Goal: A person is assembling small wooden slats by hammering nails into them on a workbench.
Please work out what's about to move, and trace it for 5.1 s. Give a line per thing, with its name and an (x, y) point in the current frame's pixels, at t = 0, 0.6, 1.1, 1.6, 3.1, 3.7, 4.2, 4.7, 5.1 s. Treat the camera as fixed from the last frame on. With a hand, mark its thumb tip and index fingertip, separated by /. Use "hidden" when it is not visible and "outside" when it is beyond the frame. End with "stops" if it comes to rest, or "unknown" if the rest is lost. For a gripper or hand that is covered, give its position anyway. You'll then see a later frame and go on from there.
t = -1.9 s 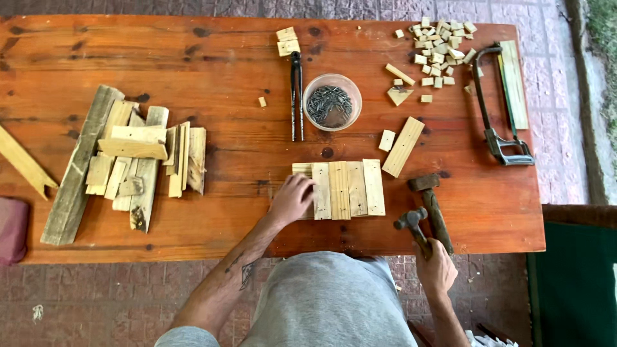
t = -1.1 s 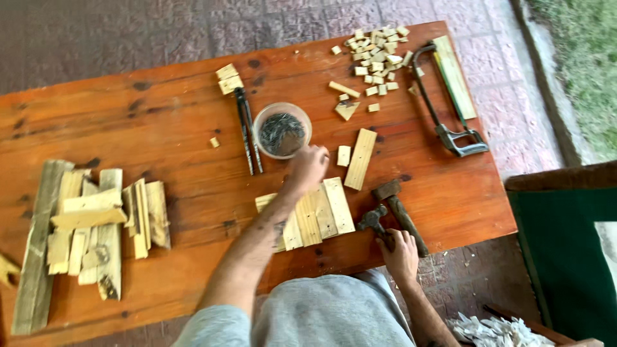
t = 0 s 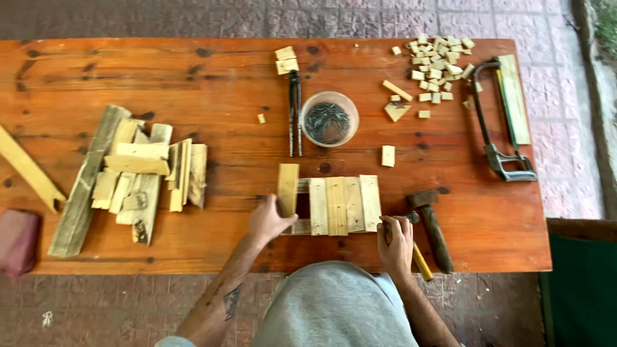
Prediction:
long wooden slat: (287, 193) (301, 201) stops
small steel nail: hidden hidden hidden hidden hidden hidden hidden (331, 119) (298, 175)
left hand: (298, 216)/(276, 200) (299, 203)/(291, 201) (298, 207)/(292, 207) (298, 209)/(292, 208) (294, 195)/(289, 200) (322, 119)/(324, 123) (326, 125)/(322, 120) (332, 118)/(330, 118) (297, 178)/(297, 175)
right hand: (380, 225)/(382, 218) (380, 229)/(381, 223) (380, 229)/(381, 224) (379, 230)/(379, 224) (380, 227)/(379, 223) (419, 270)/(419, 265) (409, 253)/(408, 248) (411, 263)/(409, 258) (378, 239)/(376, 235)

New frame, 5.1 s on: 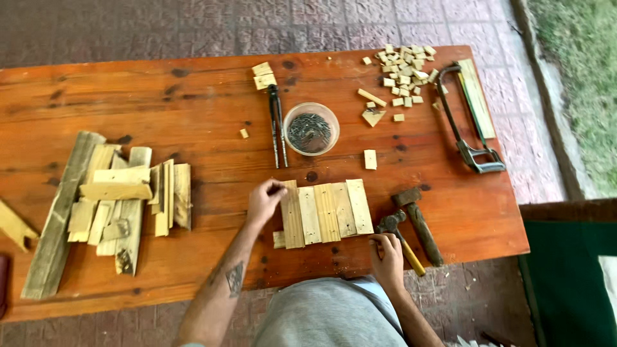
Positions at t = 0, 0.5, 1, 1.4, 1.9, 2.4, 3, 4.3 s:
ball-peen hammer with yellow handle: (403, 243) (403, 243) (403, 243) (403, 239) (403, 220) (313, 209) (314, 205) (313, 202)
left hand: (287, 191)/(286, 187) (290, 199)/(289, 197) (292, 199)/(289, 198) (293, 203)/(291, 201) (291, 203)/(291, 199) (287, 202)/(287, 199) (288, 202)/(288, 199) (299, 233)/(284, 187)
right hand: (372, 242)/(370, 238) (370, 241)/(369, 238) (374, 242)/(373, 239) (391, 248)/(408, 239) (393, 229)/(404, 238) (312, 215)/(317, 223) stops

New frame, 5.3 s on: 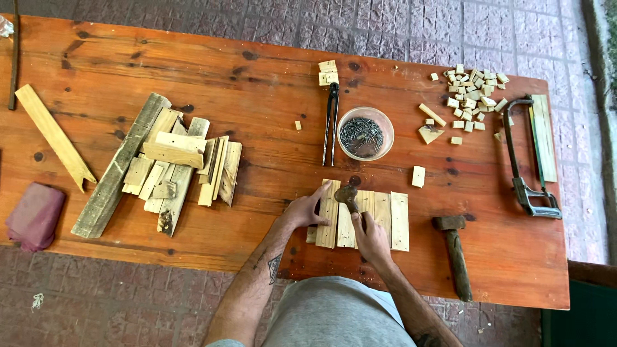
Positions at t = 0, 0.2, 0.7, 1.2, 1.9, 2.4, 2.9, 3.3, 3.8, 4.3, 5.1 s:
ball-peen hammer with yellow handle: (353, 208) (353, 208) (347, 210) (342, 213) (371, 220) (352, 208) (387, 215) (436, 269) (436, 264) (450, 229) (448, 238)
left hand: (333, 226)/(331, 183) (334, 225)/(331, 183) (336, 227)/(331, 181) (336, 228)/(330, 182) (336, 227)/(329, 181) (335, 226)/(329, 181) (336, 226)/(329, 181) (336, 226)/(327, 178) (307, 207)/(306, 187) (286, 218)/(297, 210) (309, 261)/(293, 217)
right hand: (354, 214)/(354, 227) (351, 215)/(354, 225) (347, 216)/(350, 228) (343, 222)/(346, 230) (372, 227)/(370, 238) (351, 213)/(351, 225) (383, 222)/(382, 232) (429, 277)/(435, 281) (425, 268)/(434, 276) (438, 232)/(454, 236) (431, 173)/(437, 168)

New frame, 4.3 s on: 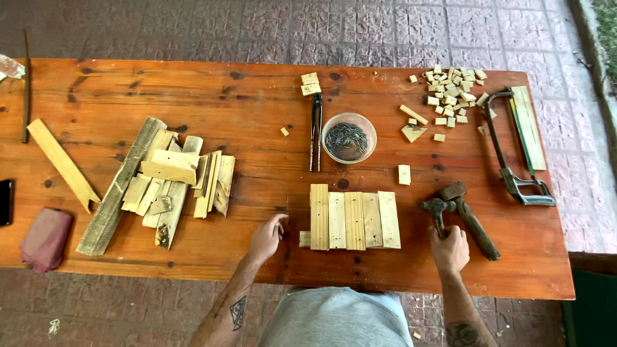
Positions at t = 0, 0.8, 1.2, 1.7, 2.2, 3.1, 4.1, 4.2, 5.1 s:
small steel nail: hidden hidden hidden (347, 138) (325, 213) (323, 240) stops
left hand: (277, 225)/(288, 216) (303, 265)/(285, 223) (308, 267)/(287, 224) (307, 269)/(284, 223) (305, 265)/(285, 222) (300, 244)/(306, 232) (309, 247)/(318, 234) (309, 245)/(318, 233) (320, 245)/(318, 239)
right hand: (430, 227)/(446, 231) (412, 169)/(419, 164) (348, 152)/(345, 144) (349, 137)/(346, 136) (325, 211)/(322, 208) (324, 240)/(321, 239) stops

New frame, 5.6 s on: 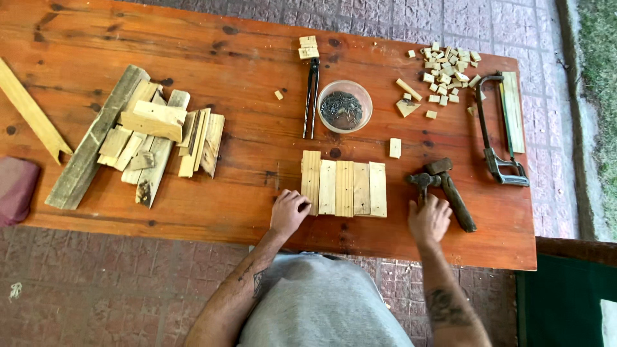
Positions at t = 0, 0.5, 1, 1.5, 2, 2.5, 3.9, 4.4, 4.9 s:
ball-peen hammer with yellow handle: (423, 196) (420, 193) (325, 211) (326, 212) (332, 209) (330, 211) (314, 215) (323, 214) (347, 217)
left hand: (310, 206)/(308, 204) (311, 208)/(308, 204) (305, 207)/(305, 203) (304, 207)/(304, 204) (306, 212)/(305, 200) (300, 218)/(304, 175) (296, 217)/(309, 173) stops
right hand: (410, 202)/(430, 201) (411, 197)/(417, 205) (319, 219)/(329, 227) (322, 220)/(332, 226) (326, 217)/(336, 227) (326, 219)/(334, 228) (308, 222)/(315, 232) (323, 222)/(320, 231) (341, 227)/(338, 230)

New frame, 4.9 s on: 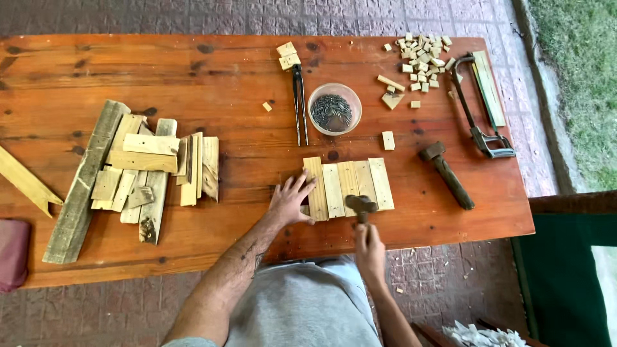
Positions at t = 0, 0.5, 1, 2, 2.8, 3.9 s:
ball-peen hammer with yellow handle: (362, 218) (435, 217) (438, 212) (438, 212) (438, 212) hidden
long wooden slat: (315, 189) (317, 189) (311, 190) (267, 240) (273, 198) (223, 103)
panel of nailed wooden slats: (353, 188) (355, 187) (350, 188) (272, 200) (256, 165) (215, 71)
left hand: (313, 226)/(316, 181) (309, 208)/(305, 190) (308, 189)/(301, 189) (268, 250)/(266, 250) (257, 222)/(253, 218) (219, 128)/(211, 109)
right hand: (359, 228)/(355, 232) (431, 221)/(436, 225) (414, 203)/(416, 198) (310, 186)/(309, 167) (298, 186)/(301, 170) (232, 124)/(235, 104)

